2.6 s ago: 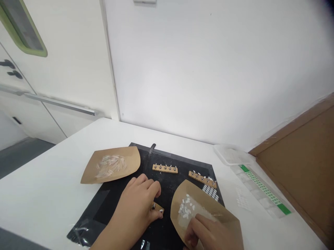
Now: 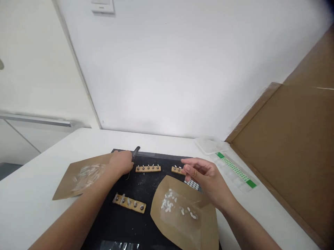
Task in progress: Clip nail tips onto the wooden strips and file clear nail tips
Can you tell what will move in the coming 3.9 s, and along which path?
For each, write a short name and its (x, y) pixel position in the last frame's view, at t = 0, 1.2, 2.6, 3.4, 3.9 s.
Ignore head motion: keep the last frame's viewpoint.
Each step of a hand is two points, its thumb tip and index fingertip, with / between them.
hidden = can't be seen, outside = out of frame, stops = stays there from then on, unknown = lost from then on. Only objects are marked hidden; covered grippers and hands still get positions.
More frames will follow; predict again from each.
black curved nail file: hidden (176, 172) (173, 179) stops
clear nail tip: (182, 165) (177, 183) (176, 174) (172, 181) (177, 173)
right hand: (184, 164)/(181, 162) (182, 180)/(183, 185) (180, 175)/(182, 184) stops

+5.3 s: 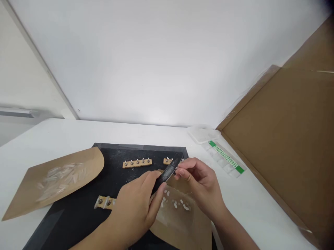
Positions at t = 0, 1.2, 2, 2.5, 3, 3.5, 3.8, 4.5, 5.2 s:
black curved nail file: (165, 175) (164, 178) (164, 180) (165, 179) (166, 176) (166, 173) (165, 178) (161, 170) (167, 175)
clear nail tip: (175, 170) (170, 176) (165, 183) (164, 184) (167, 181) (170, 183) (171, 184) (169, 183) (173, 184)
left hand: (162, 185)/(163, 179) (162, 182)/(165, 201) (162, 186)/(159, 207) (162, 186)/(160, 206) (161, 186)/(159, 206) (160, 183)/(170, 183) (171, 190)/(177, 187) (159, 183)/(166, 187) (159, 190)/(170, 187)
right hand: (180, 167)/(180, 170) (173, 176)/(176, 185) (171, 179)/(173, 187) (170, 181)/(174, 190) (172, 182)/(172, 189) (172, 181)/(178, 184) (172, 185)/(179, 184) (173, 190)/(173, 181) (174, 182)/(177, 188)

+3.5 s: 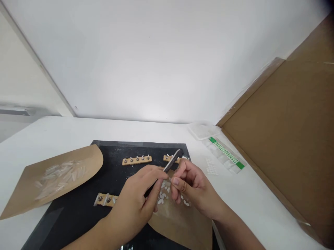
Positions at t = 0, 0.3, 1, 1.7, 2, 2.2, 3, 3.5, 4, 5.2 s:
clear nail tip: (170, 179) (171, 181) (169, 179) (174, 180) (170, 176) (168, 175) (165, 179) (169, 170) (169, 168) (168, 176)
left hand: (161, 180)/(170, 179) (171, 187)/(178, 183) (159, 179)/(167, 183) (160, 187)/(170, 183) (160, 180)/(168, 178) (161, 183)/(164, 163) (162, 181)/(173, 177) (162, 184)/(174, 181) (160, 184)/(172, 176) (158, 188)/(171, 172)
right hand: (172, 177)/(179, 180) (172, 182)/(180, 181) (173, 187)/(173, 178) (175, 179)/(178, 184) (174, 177)/(174, 180) (174, 175)/(172, 180) (170, 176)/(172, 186) (174, 171)/(177, 182) (173, 170)/(174, 177) (171, 175)/(174, 184)

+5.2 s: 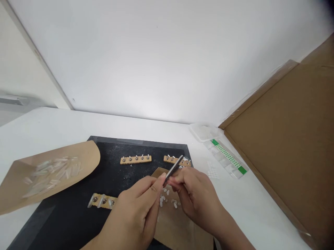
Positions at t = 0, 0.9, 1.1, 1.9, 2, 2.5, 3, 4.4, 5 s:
black curved nail file: (170, 174) (168, 173) (175, 174) (166, 179) (165, 181) (166, 181) (167, 183) (119, 142) (116, 135)
clear nail tip: (169, 180) (173, 170) (171, 181) (173, 171) (169, 178) (172, 176) (170, 183) (176, 172) (171, 175)
left hand: (158, 193)/(174, 176) (158, 191)/(173, 175) (158, 192)/(173, 174) (165, 186)/(167, 206) (164, 187)/(168, 206) (163, 187)/(175, 186) (162, 188)/(174, 188) (122, 142)/(126, 133) (126, 142)/(127, 143)
right hand: (173, 178)/(175, 189) (176, 173)/(177, 183) (175, 178)/(178, 189) (179, 173)/(178, 181) (174, 179)/(176, 188) (177, 176)/(179, 185) (175, 178)/(178, 188) (180, 172)/(177, 169) (177, 173)/(177, 175)

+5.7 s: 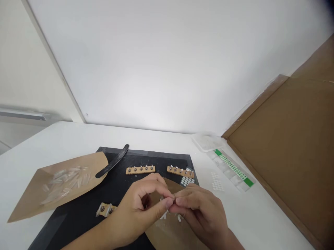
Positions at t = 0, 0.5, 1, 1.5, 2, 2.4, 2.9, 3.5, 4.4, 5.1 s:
clear nail tip: (174, 199) (175, 204) (177, 202) (174, 199) (172, 194) (179, 192) (187, 183) (184, 194) (180, 206) (172, 198)
left hand: (172, 199)/(175, 205) (167, 182)/(168, 192) (173, 204)/(178, 197) (171, 196)/(173, 204) (164, 196)/(174, 195) (166, 190)/(173, 196) (171, 207)/(173, 213) (171, 213)/(174, 219) (181, 205)/(181, 208) (176, 194)/(171, 208)
right hand: (172, 207)/(178, 207) (175, 212)/(180, 213) (178, 207)/(183, 208) (174, 205)/(177, 209) (177, 200)/(174, 205) (182, 192)/(185, 198) (192, 184)/(185, 176) (176, 202)/(182, 187) (169, 222)/(176, 199) (167, 210)/(172, 192)

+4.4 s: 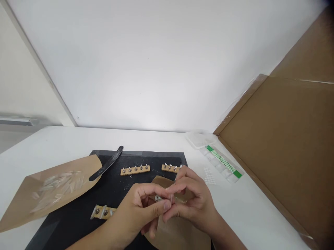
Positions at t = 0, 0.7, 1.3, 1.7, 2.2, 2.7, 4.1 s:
clear nail tip: (172, 199) (165, 193) (165, 190) (162, 186) (163, 191) (159, 189) hidden
left hand: (172, 199)/(173, 202) (168, 189)/(165, 203) (166, 188)/(161, 194) (161, 182)/(159, 188) (167, 189)/(159, 188) (164, 187)/(148, 190) (130, 167)/(125, 170)
right hand: (161, 215)/(167, 193) (161, 205)/(165, 187) (162, 198)/(164, 188) (166, 190)/(166, 192) (160, 198)/(166, 196) (159, 196)/(159, 187) (117, 215)/(120, 205)

